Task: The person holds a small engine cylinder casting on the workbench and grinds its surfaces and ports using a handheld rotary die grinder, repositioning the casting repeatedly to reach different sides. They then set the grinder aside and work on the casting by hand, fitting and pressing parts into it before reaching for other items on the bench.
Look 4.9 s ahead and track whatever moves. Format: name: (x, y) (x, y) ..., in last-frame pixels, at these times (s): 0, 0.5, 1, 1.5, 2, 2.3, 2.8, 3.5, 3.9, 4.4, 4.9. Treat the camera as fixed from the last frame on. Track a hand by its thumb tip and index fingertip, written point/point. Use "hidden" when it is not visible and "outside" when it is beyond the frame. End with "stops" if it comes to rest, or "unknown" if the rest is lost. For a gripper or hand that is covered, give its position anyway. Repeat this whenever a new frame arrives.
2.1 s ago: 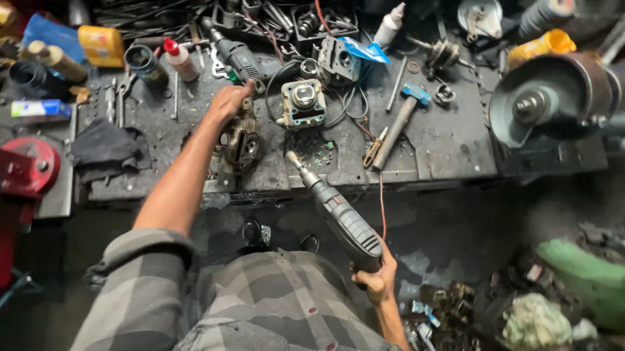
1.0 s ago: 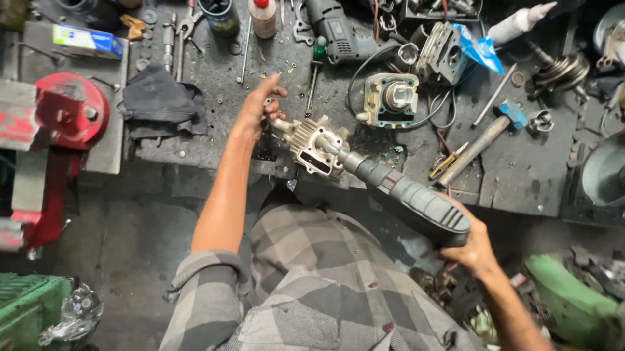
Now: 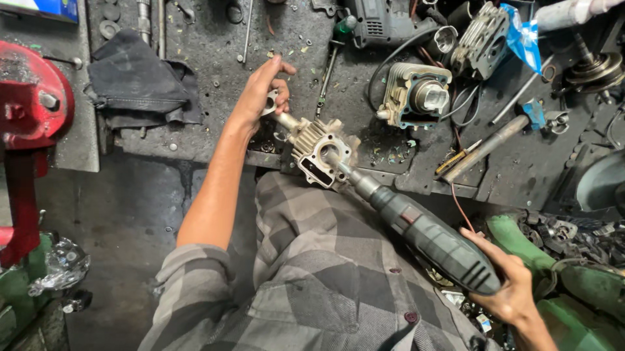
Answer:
finned metal cylinder head with intake pipe: (321, 152) (322, 150) (323, 148) (321, 144) (320, 145) (321, 144) (319, 141) (317, 139) (317, 130) (333, 142) (336, 146)
gray corded drill with grinding bit: (430, 237) (440, 214) (424, 154) (433, 156) (427, 210) (421, 197) (407, 121) (405, 217) (427, 214) (440, 208) (489, 169)
left hand: (277, 58)/(293, 72) (287, 71)/(290, 76) (286, 67)/(288, 63) (275, 61)/(282, 63) (280, 64)/(286, 70) (278, 58)/(282, 65) (275, 61)/(279, 64) (260, 54)/(274, 66) (244, 73)/(262, 82) (245, 109)/(268, 108) (261, 105)/(272, 125)
right hand: (470, 284)/(471, 233) (488, 262)/(466, 195) (505, 172)/(432, 117) (513, 198)/(454, 124) (457, 265)/(448, 201) (468, 238)/(442, 176) (486, 153)/(426, 87) (419, 263)/(424, 209) (434, 270)/(443, 230) (458, 266)/(452, 236) (546, 234)/(519, 203)

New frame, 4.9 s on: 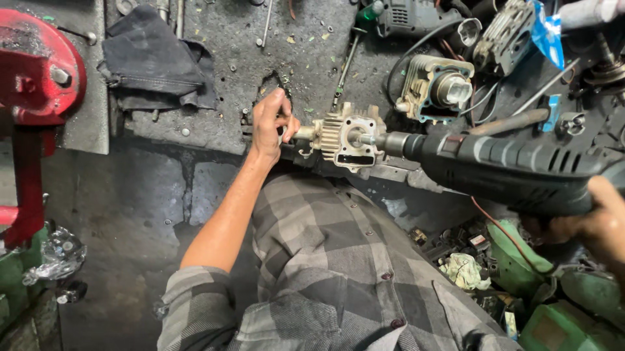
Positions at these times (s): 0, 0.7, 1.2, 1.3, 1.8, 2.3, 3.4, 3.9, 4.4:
finned metal cylinder head with intake pipe: (350, 137) (345, 137) (342, 130) (341, 128) (351, 121) (339, 106) (344, 107) stops
gray corded drill with grinding bit: (503, 168) (461, 185) (425, 212) (437, 214) (447, 224) (429, 204) (437, 208) (448, 222) (454, 191)
left hand: (275, 92)/(284, 114) (273, 95)/(277, 116) (266, 83)/(275, 99) (249, 89)/(267, 94) (293, 97)/(313, 76) (339, 77)/(344, 72) (334, 100)/(329, 64) (330, 95)/(328, 59) (334, 99)/(331, 62)
right hand: (560, 234)/(532, 202) (500, 246)/(485, 174) (439, 277)/(456, 225) (442, 273)/(446, 238) (446, 286)/(444, 256) (441, 264)/(438, 230) (483, 259)/(470, 189) (465, 276)/(477, 230) (485, 247)/(493, 189)

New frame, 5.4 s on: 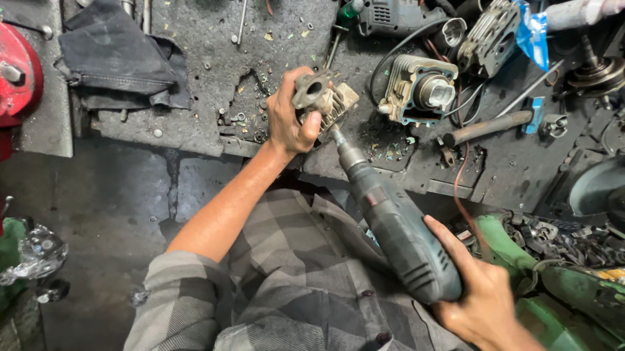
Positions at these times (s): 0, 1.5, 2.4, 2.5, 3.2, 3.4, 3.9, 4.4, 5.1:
finned metal cylinder head with intake pipe: (330, 102) (326, 108) (328, 110) (328, 107) (328, 105) (329, 107) (324, 106) (319, 96) (309, 86)
gray corded drill with grinding bit: (398, 227) (384, 225) (408, 220) (420, 224) (430, 223) (406, 223) (397, 219) (416, 234) (382, 215)
left hand: (318, 110)/(311, 75) (312, 104)/(311, 67) (311, 105)/(300, 65) (313, 108)/(303, 70) (319, 124)/(312, 84) (315, 113)/(307, 72) (315, 82)/(298, 53) (324, 46)/(296, 40) (331, 40)/(301, 7)
right hand: (436, 287)/(430, 221) (400, 274)/(413, 219) (418, 280)/(433, 224) (436, 287)/(447, 222) (485, 281)/(457, 197) (449, 279)/(432, 205) (396, 275)/(405, 245) (407, 286)/(411, 259) (390, 266)/(398, 224)

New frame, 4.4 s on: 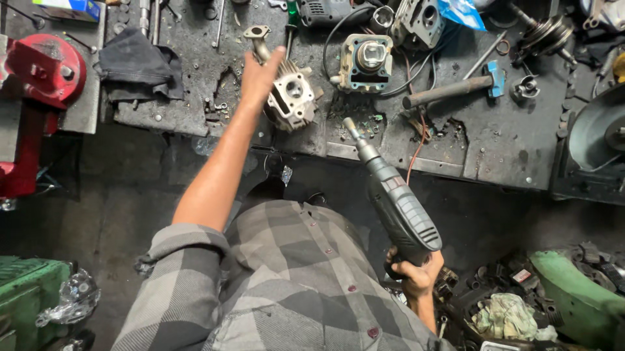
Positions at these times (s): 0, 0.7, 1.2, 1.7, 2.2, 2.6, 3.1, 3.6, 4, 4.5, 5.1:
finned metal cylinder head with intake pipe: (291, 95) (281, 87) (283, 88) (286, 91) (283, 90) (278, 82) (277, 78) (282, 80) (285, 80) (282, 79) (277, 80)
gray corded drill with grinding bit: (400, 208) (359, 188) (355, 182) (364, 160) (375, 165) (328, 180) (330, 170) (370, 126) (362, 168) (327, 184) (354, 170)
left hand: (282, 48)/(267, 54) (287, 43)/(267, 30) (283, 43)/(264, 34) (287, 47)/(274, 35) (284, 45)/(276, 45) (281, 37)/(269, 35) (286, 34)/(275, 35) (288, 34)/(279, 35) (291, 33)/(280, 28) (278, 31)/(261, 21) (281, 37)/(274, 36)
right hand: (400, 266)/(401, 237) (374, 241)/(378, 197) (362, 230)/(369, 183) (394, 198)/(382, 144) (385, 214)/(379, 194) (336, 219)/(349, 182) (369, 215)/(351, 155) (416, 182)/(403, 148) (376, 216)/(361, 195) (324, 236)/(334, 207) (355, 218)/(357, 193)

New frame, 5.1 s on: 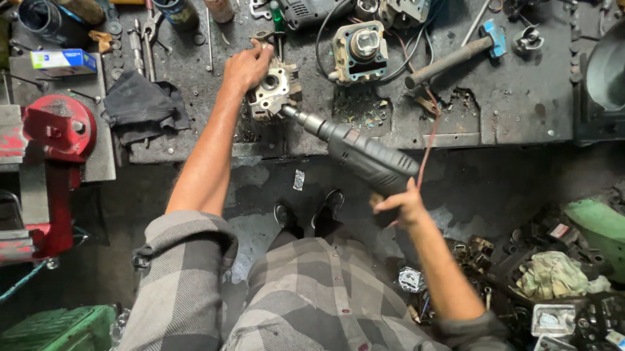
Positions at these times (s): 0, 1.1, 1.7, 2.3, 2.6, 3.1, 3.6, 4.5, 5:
gray corded drill with grinding bit: (369, 160) (393, 196) (360, 168) (364, 93) (392, 123) (368, 177) (350, 169) (378, 105) (364, 192)
left hand: (270, 46)/(262, 46) (261, 38)/(253, 50) (261, 44)/(254, 55) (265, 40)/(253, 41) (264, 37)/(257, 47) (264, 39)/(255, 50) (261, 40)/(249, 46) (280, 51)/(268, 39) (257, 41)/(249, 35)
right hand: (380, 208)/(376, 182) (399, 254)/(396, 227) (379, 216)/(374, 163) (429, 130)/(389, 94) (439, 175)/(419, 158) (383, 237)/(373, 212) (383, 218)/(374, 161) (425, 145)/(409, 124) (390, 241)/(378, 186)

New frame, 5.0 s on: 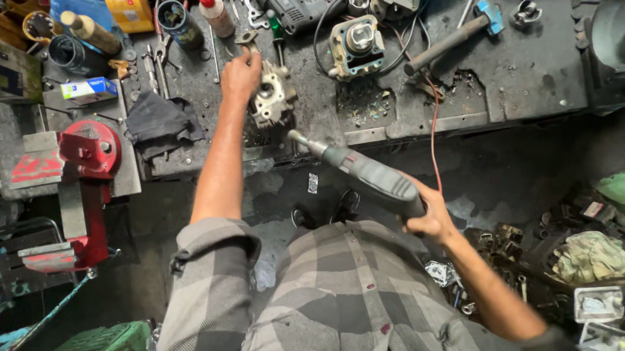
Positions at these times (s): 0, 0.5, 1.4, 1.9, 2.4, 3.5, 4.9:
finned metal cylinder head with intake pipe: (270, 98) (267, 93) (288, 114) stops
gray corded drill with grinding bit: (375, 180) (386, 202) (387, 208) (391, 187) (383, 187) (360, 193) (357, 191)
left hand: (258, 49)/(251, 45) (252, 48)/(248, 59) (283, 76)/(277, 80) (283, 76)/(274, 83) (283, 75)/(273, 82) (275, 73)/(266, 83) (278, 72)/(268, 76)
right hand: (407, 225)/(389, 172) (411, 259)/(405, 204) (418, 256)/(407, 202) (416, 246)/(404, 214) (410, 236)/(398, 193) (375, 238)/(380, 193) (367, 224)/(373, 184)

